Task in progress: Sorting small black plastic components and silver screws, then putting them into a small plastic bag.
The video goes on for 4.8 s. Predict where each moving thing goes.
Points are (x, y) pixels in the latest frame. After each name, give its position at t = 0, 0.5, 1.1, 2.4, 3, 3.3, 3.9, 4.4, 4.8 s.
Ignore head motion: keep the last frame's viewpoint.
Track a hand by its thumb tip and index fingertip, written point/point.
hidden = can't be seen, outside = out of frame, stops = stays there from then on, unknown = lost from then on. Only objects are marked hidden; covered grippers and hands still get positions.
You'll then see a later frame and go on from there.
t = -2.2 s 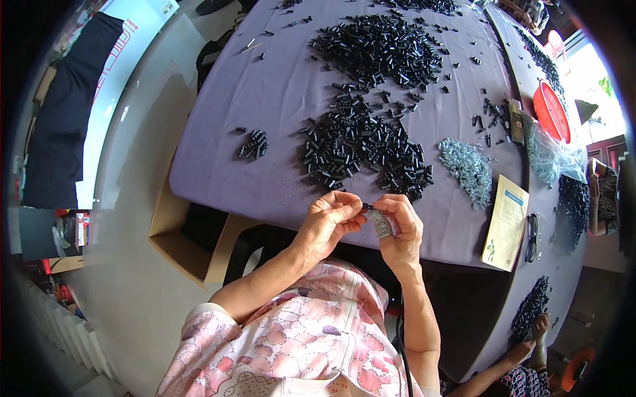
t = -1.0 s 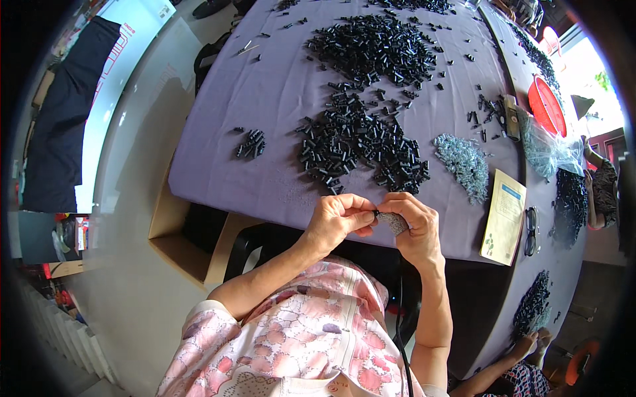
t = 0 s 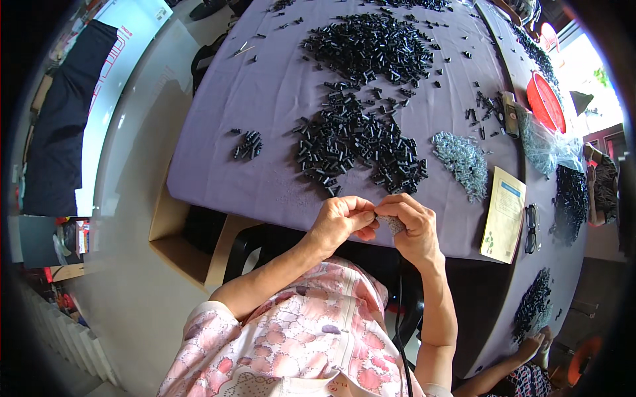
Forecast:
small black plastic component: (378, 211) (378, 206) (379, 204) (279, 173) (276, 166) stops
left hand: (374, 211)/(378, 211) (373, 207)/(380, 204) (372, 203)/(381, 208) (281, 179)/(280, 171) (279, 172)/(275, 157) (324, 194)/(323, 186) (347, 195)/(345, 187) (358, 206)/(361, 196) (358, 212)/(364, 204)
right hand: (398, 226)/(381, 207) (374, 221)/(379, 192) (383, 222)/(381, 196) (446, 177)/(442, 163) (447, 190)/(445, 176) (443, 204)/(439, 185) (426, 213)/(423, 195) (389, 222)/(379, 202) (382, 225)/(372, 206)

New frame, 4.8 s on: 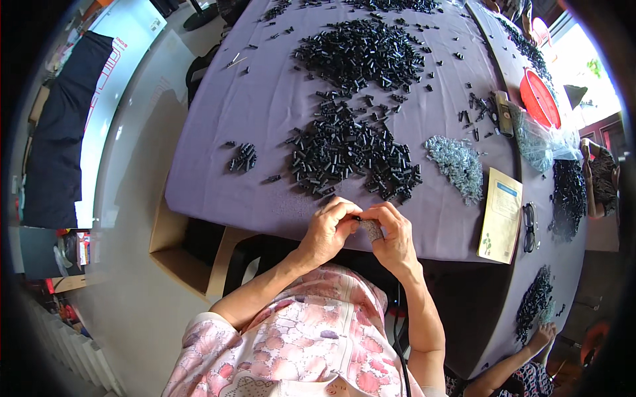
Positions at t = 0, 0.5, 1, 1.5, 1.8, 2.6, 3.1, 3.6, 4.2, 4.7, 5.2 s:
small black plastic insert: hidden hidden hidden hidden hidden hidden (367, 196) (362, 206) (364, 209) (367, 209) hidden
left hand: (353, 221)/(358, 212) (357, 227)/(362, 219) (356, 221)/(358, 215) (358, 219)/(359, 213) (357, 220)/(358, 213) (358, 220)/(359, 211) (357, 216)/(358, 205) (359, 216)/(360, 206) (361, 217)/(362, 209) stops
right hand: (377, 232)/(366, 214) (363, 226)/(367, 215) (376, 194)/(368, 178) (375, 193)/(361, 176) (378, 189)/(365, 172) (370, 183)/(362, 171) (378, 207)/(372, 191) (380, 215)/(370, 200) (382, 216)/(370, 203) stops

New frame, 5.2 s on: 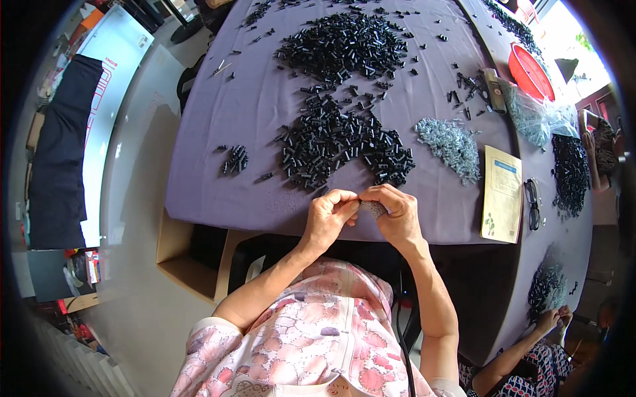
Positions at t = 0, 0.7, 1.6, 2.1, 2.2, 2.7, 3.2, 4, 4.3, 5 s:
small black plastic socket: (359, 201) hidden hidden (371, 198) (371, 199) hidden hidden (368, 199) (367, 201) (359, 199)
left hand: (359, 203)/(360, 199) (362, 199)/(364, 201) (364, 201)/(366, 196) (364, 198)/(370, 195) (364, 198)/(370, 195) (366, 199)/(371, 196) (369, 197)/(374, 195) (362, 197)/(365, 198) (360, 196)/(361, 199) (350, 189)/(356, 187)
right hand: (380, 207)/(365, 194) (371, 203)/(368, 193) (379, 201)/(373, 195) (379, 198)/(375, 192) (379, 199)/(375, 192) (387, 208)/(377, 191) (387, 205)/(378, 193) (369, 209)/(371, 198) (366, 214)/(366, 201) (368, 208)/(364, 196)

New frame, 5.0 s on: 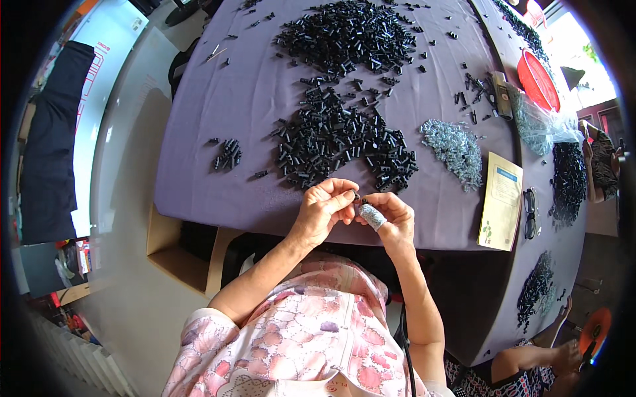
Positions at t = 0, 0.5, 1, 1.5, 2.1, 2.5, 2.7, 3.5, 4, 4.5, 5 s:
small black plastic socket: (358, 201) (358, 201) (358, 198) (361, 199) (360, 194) (361, 192) (360, 194) (359, 191) stops
left hand: (349, 191)/(355, 189) (353, 191)/(357, 186) (353, 193)/(356, 188) (354, 189)/(358, 184) (355, 188)/(359, 183) (356, 190)/(360, 183) (353, 188)/(358, 181) (347, 184)/(353, 177) stops
right hand: (366, 211)/(363, 199) (360, 208)/(366, 188) (361, 204)/(364, 187) (365, 206)/(362, 191) (365, 201)/(362, 189) stops

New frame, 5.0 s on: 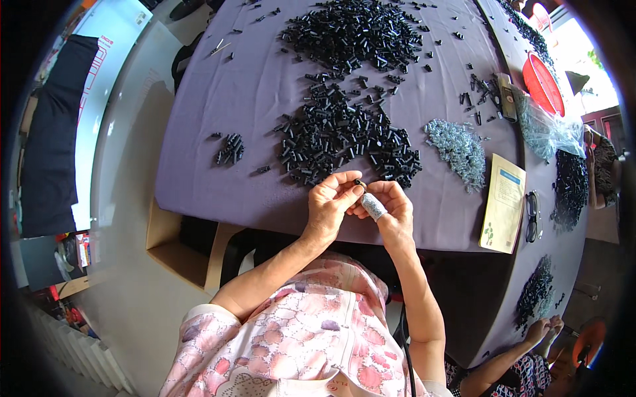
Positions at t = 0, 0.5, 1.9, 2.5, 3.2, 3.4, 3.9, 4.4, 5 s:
small black plastic socket: (361, 185) (361, 186) (364, 187) (367, 200) (365, 200) (366, 199) (363, 201) (363, 197) (363, 195)
right hand: (367, 197)/(367, 189) (367, 195)/(367, 190) (368, 195)/(369, 192) (351, 212)/(360, 190) (349, 211)/(359, 192) (348, 211)/(359, 191) (351, 213)/(359, 191) (349, 210)/(360, 186) (361, 209)/(372, 191)

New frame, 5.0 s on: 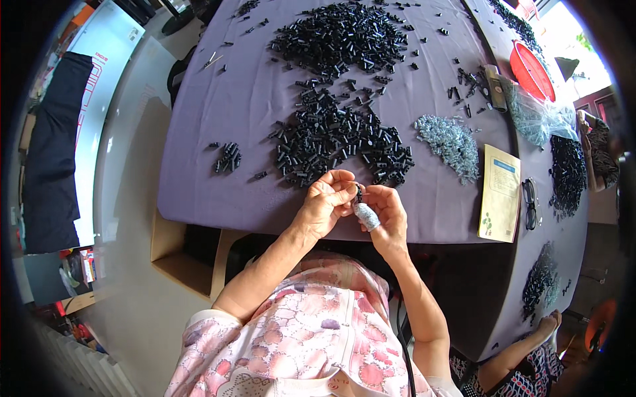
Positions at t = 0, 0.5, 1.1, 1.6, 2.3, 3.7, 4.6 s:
right hand: (357, 208)/(367, 190) (362, 206)/(371, 189) (360, 209)/(372, 187) (346, 211)/(354, 184) (345, 208)/(354, 188) (349, 205)/(355, 184) (355, 204)/(364, 192)

